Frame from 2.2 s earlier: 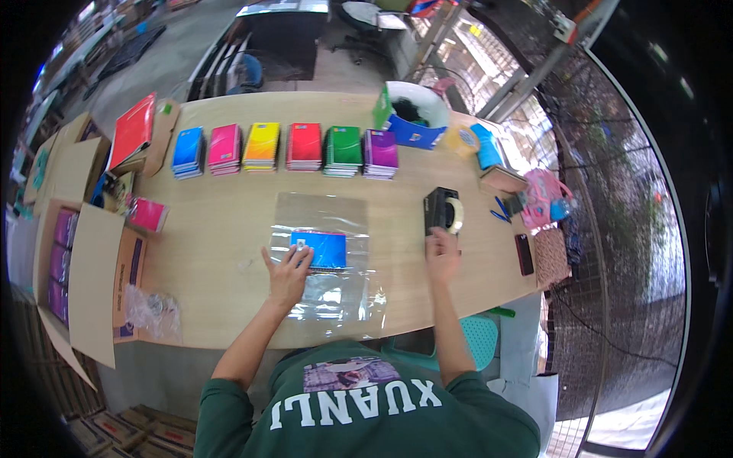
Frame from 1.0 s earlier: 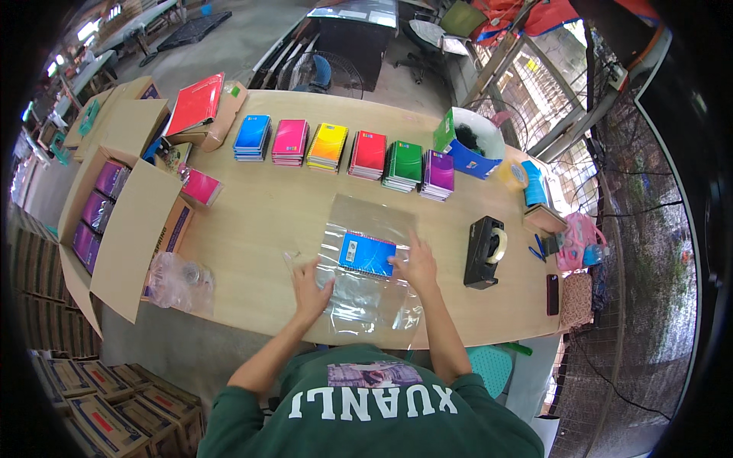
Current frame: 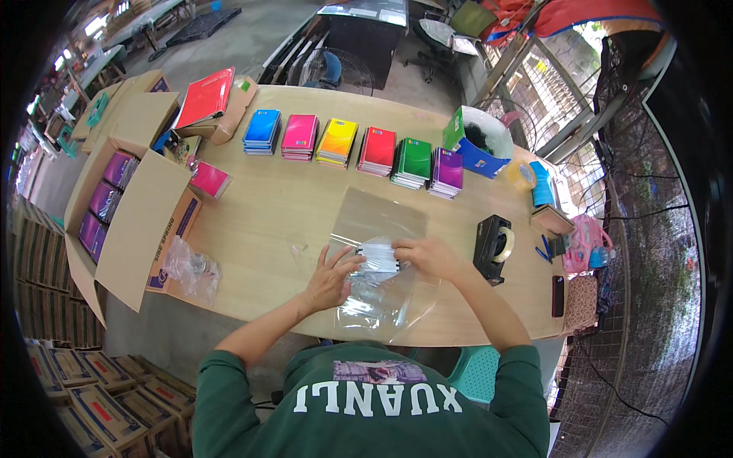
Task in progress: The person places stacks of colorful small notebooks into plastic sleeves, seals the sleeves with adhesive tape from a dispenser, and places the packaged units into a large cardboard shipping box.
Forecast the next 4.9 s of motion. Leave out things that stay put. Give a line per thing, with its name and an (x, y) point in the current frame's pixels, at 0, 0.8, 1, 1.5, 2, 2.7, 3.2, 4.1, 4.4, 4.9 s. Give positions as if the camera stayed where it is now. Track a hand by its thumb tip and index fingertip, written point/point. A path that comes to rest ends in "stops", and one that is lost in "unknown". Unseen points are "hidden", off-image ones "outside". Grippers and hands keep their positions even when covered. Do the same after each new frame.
plastic-wrapped stack of notebooks: (377, 259) (377, 254) (376, 253) (378, 254) (379, 250) (371, 255) (375, 255) (399, 258) (388, 259) (382, 262)
left hand: (347, 283)/(360, 262) (373, 274)/(386, 267) (379, 281)/(376, 266) (378, 280)/(383, 257) (379, 264)/(375, 248) (371, 263)/(370, 256) (374, 262)/(373, 257) (394, 271)/(401, 220) (376, 278)/(364, 239) (366, 269)/(366, 224)
right hand: (407, 264)/(402, 259) (375, 256)/(384, 209) (376, 256)/(385, 211) (376, 254)/(381, 210) (378, 250)/(380, 214) (468, 263)/(474, 257) (485, 288)/(481, 291) (376, 288)/(374, 273) (377, 283)/(395, 251) (423, 271)/(440, 238)

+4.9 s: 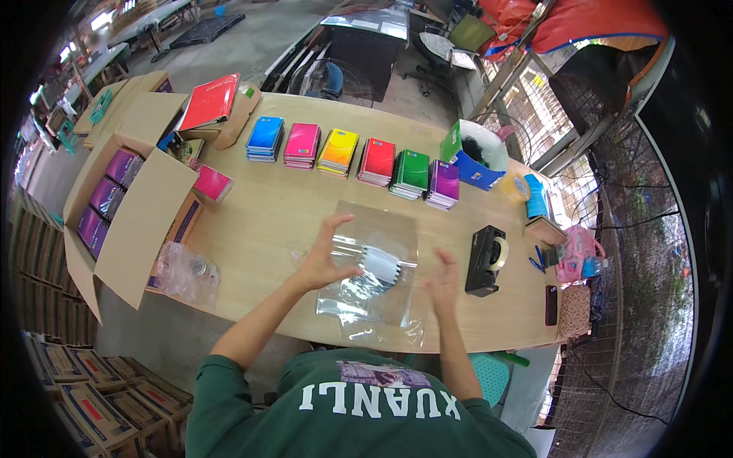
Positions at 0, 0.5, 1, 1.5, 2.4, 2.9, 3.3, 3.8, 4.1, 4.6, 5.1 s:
plastic-wrapped stack of notebooks: (379, 268) (373, 269) (377, 272) (376, 270) (375, 276) (377, 272) (374, 274) (378, 273) (365, 272) (93, 176) (111, 210)
left hand: (363, 275)/(364, 230) (372, 286)/(358, 261) (346, 301)/(382, 282) (380, 286)/(383, 269) (374, 277)/(376, 269) (370, 274)/(372, 269) (371, 277)/(371, 276) (382, 286)/(370, 247) (369, 305)/(388, 280) (209, 313)/(180, 280) (198, 326)/(195, 290)
right hand: (418, 276)/(434, 246) (395, 286)/(421, 249) (391, 267)/(388, 267) (375, 271)/(382, 233) (389, 285)/(387, 281) (490, 281)/(488, 285) (422, 287)/(428, 276) (382, 284)/(426, 273) (405, 276)/(379, 277) (102, 165)/(113, 138) (114, 198)/(120, 174)

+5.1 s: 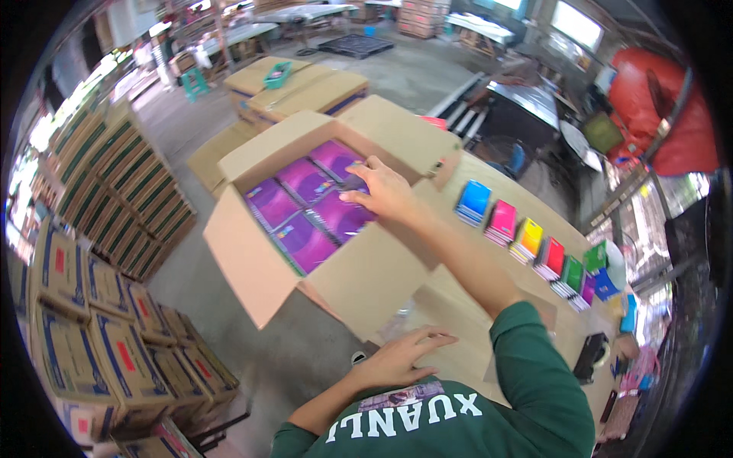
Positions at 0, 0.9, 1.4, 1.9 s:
plastic-wrapped stack of notebooks: (342, 213) (357, 202) stops
blue spiral notebook: (475, 198) (466, 198) (479, 237) (495, 254)
pink spiral notebook: (503, 219) (503, 219) (500, 214) (485, 247)
left hand: (436, 371)/(452, 339) (457, 195)/(445, 185) (474, 236)/(470, 225) (470, 246)/(476, 245)
right hand: (349, 201)/(358, 177) (519, 284)/(519, 276) (490, 229)/(493, 209) (490, 270)/(487, 257)

